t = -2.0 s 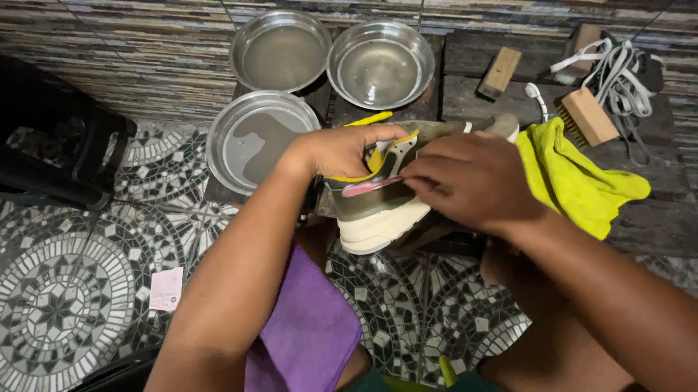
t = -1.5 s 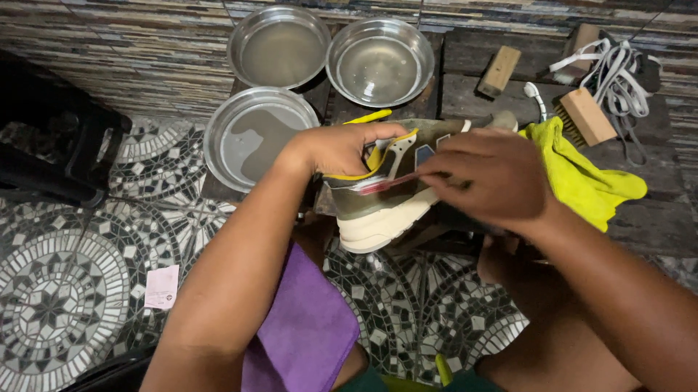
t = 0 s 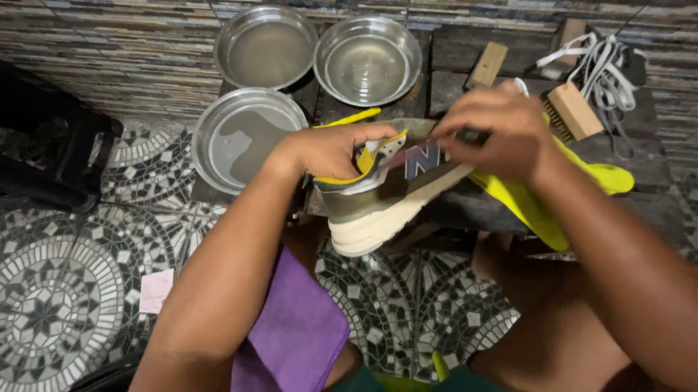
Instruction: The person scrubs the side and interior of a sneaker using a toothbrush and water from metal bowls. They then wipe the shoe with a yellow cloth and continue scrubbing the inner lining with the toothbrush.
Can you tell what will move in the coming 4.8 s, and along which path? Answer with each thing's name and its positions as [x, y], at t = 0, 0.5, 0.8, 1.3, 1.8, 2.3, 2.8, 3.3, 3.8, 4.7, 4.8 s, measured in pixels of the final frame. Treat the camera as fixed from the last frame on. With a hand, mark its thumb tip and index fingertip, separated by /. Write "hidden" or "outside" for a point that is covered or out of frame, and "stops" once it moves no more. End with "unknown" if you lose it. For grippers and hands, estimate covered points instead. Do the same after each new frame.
red toothbrush: [430, 142] [429, 137] [426, 139] [432, 145] [422, 165] [436, 151] [435, 157] [416, 167] [444, 146] [441, 147] [429, 168]
left hand: [371, 189]/[406, 136] [370, 186]/[413, 137] [370, 187]/[410, 138] [370, 197]/[406, 142] [372, 199]/[403, 162] [389, 150]/[405, 152] [398, 156]/[404, 160] [397, 158]/[405, 162] [398, 151]/[404, 160] [390, 153]/[393, 167] [391, 154]/[390, 166]
right hand: [441, 143]/[443, 137] [442, 141]/[442, 131] [440, 142]/[438, 132] [450, 149]/[448, 142] [439, 163]/[437, 156] [447, 154]/[446, 144] [449, 156]/[445, 148] [428, 167]/[428, 162] [457, 152]/[458, 139] [452, 147]/[456, 138] [435, 167]/[439, 161]

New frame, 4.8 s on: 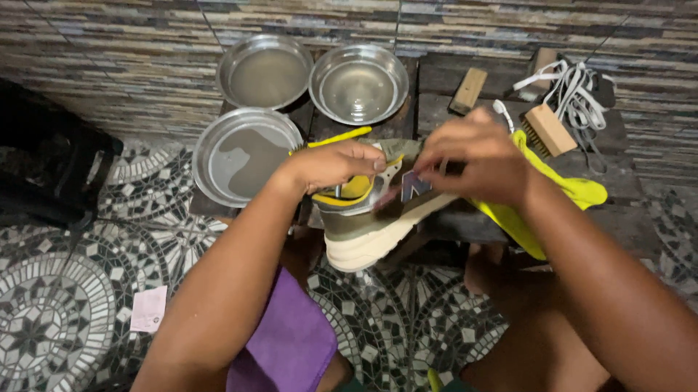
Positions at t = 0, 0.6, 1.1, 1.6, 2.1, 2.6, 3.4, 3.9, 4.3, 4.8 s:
red toothbrush: [414, 179] [415, 182] [430, 155] [429, 146] [426, 154] [405, 171] [415, 179] [422, 172] [403, 188] [420, 158]
left hand: [380, 166]/[379, 178] [378, 168]/[385, 177] [378, 166]/[390, 170] [368, 173]/[382, 171] [363, 192]/[378, 177] [366, 194]/[385, 178] [365, 198]/[387, 175] [362, 194]/[385, 174] [363, 196]/[388, 175] [367, 198]/[388, 172]
right hand: [420, 178]/[423, 172] [419, 179]/[421, 172] [444, 154]/[441, 149] [435, 150]/[437, 140] [432, 158]/[431, 151] [418, 168]/[417, 163] [428, 182]/[428, 170] [430, 174]/[432, 164] [405, 185]/[408, 179] [436, 159]/[430, 153]

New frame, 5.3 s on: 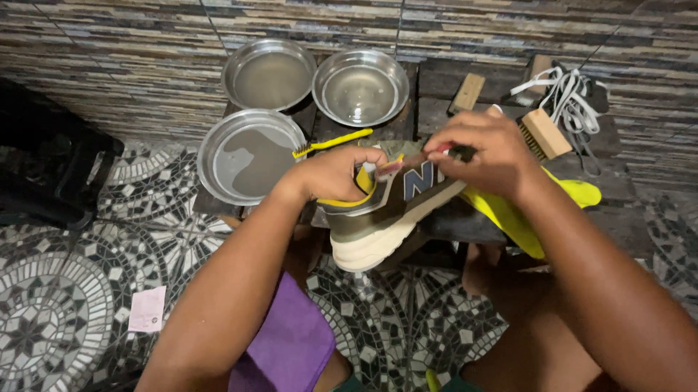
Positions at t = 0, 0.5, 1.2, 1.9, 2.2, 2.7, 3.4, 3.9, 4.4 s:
red toothbrush: [423, 157] [424, 153] [414, 185] [421, 169] [415, 181] [414, 186] [410, 182] [399, 198] [433, 93]
left hand: [367, 194]/[388, 174] [368, 196]/[387, 176] [365, 196]/[378, 175] [361, 195]/[380, 175] [366, 195]/[381, 174] [364, 196]/[381, 175] [361, 192]/[379, 177] [362, 197]/[376, 178] [369, 208]/[393, 179]
right hand: [433, 158]/[432, 150] [436, 156]/[437, 147] [420, 177]/[421, 173] [426, 170]/[424, 165] [418, 178]/[420, 172] [422, 180]/[426, 175] [420, 175]/[424, 171] [407, 193]/[409, 187] [452, 103]/[448, 96]

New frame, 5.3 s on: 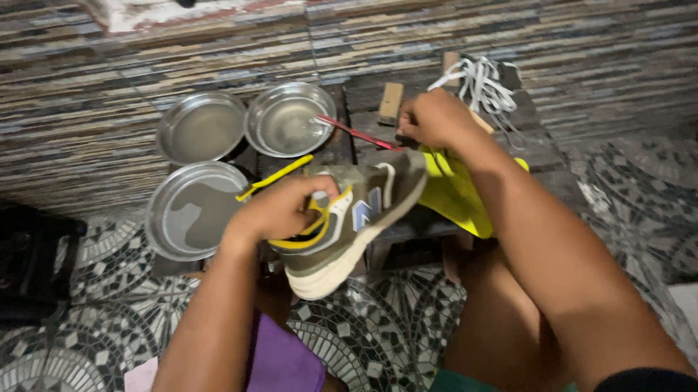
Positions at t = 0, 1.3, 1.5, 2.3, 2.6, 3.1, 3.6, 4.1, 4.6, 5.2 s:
olive sneaker with cream sole: [353, 222] [342, 223] [334, 228] [330, 182] [339, 173] [331, 181] [333, 180] [333, 182] [326, 185] [322, 189]
yellow cloth: [460, 194] [306, 210] [303, 207] [373, 191] hidden hidden hidden hidden hidden [317, 187]
left hand: [325, 213]/[339, 198] [317, 224]/[331, 180] [305, 206]/[315, 171] [233, 212]/[293, 121] [361, 185]/[269, 127] [354, 196]/[270, 145] [354, 205]/[273, 143] [359, 203]/[279, 142] [344, 193]/[262, 140] [329, 188]/[254, 138]
right hand: [404, 131]/[407, 125] [314, 267]/[294, 218] [293, 265]/[292, 216] [343, 157]/[367, 150] [372, 120]/[373, 131] [355, 122]/[359, 124] [438, 68]/[402, 86] [413, 64]/[405, 86] [359, 118]/[361, 157] [344, 140]/[371, 131]

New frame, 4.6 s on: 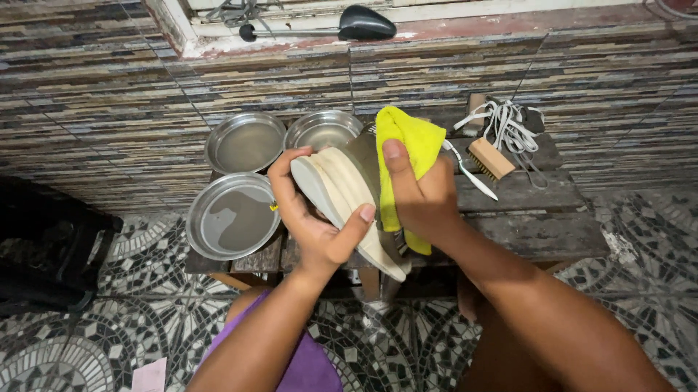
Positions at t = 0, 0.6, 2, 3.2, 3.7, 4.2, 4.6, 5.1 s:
olive sneaker with cream sole: [358, 196] [354, 200] [346, 212] [349, 220] [343, 219] [338, 216] [335, 212] [324, 188]
yellow cloth: [407, 166] [403, 167] [390, 174] [385, 172] [382, 178] [370, 190] [447, 146] [487, 217]
left hand: [373, 204]/[307, 154] [360, 199]/[301, 151] [336, 181]/[297, 137] [316, 176]/[296, 140] [308, 176]/[294, 141] [311, 182]/[291, 138] [276, 176]/[280, 140] [248, 183]/[248, 140]
right hand: [391, 142]/[389, 177] [375, 161]/[399, 156] [369, 163]/[380, 167] [376, 155]/[382, 165] [371, 171]/[377, 174] [350, 197]/[368, 187] [427, 132]/[435, 135] [420, 178]/[413, 153]

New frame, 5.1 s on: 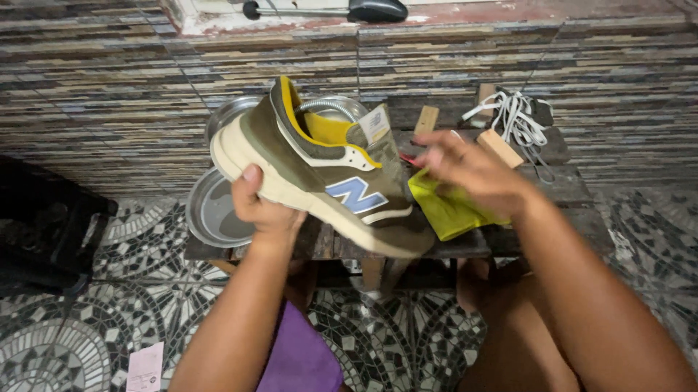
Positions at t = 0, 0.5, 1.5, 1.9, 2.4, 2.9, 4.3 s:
olive sneaker with cream sole: [327, 176] [325, 155] [348, 163] [344, 167] [367, 201] [391, 226] [366, 227]
left hand: [248, 170]/[248, 125] [252, 170]/[239, 102] [273, 175]/[270, 180] [267, 183]/[248, 125] [321, 154]/[301, 141] [376, 188]/[351, 158] [352, 205]/[354, 197]
right hand: [427, 168]/[419, 142] [381, 230]/[403, 156] [405, 158]/[425, 134] [402, 160]/[418, 142] [363, 270]/[391, 210] [373, 314]/[420, 235] [383, 233]/[383, 188]

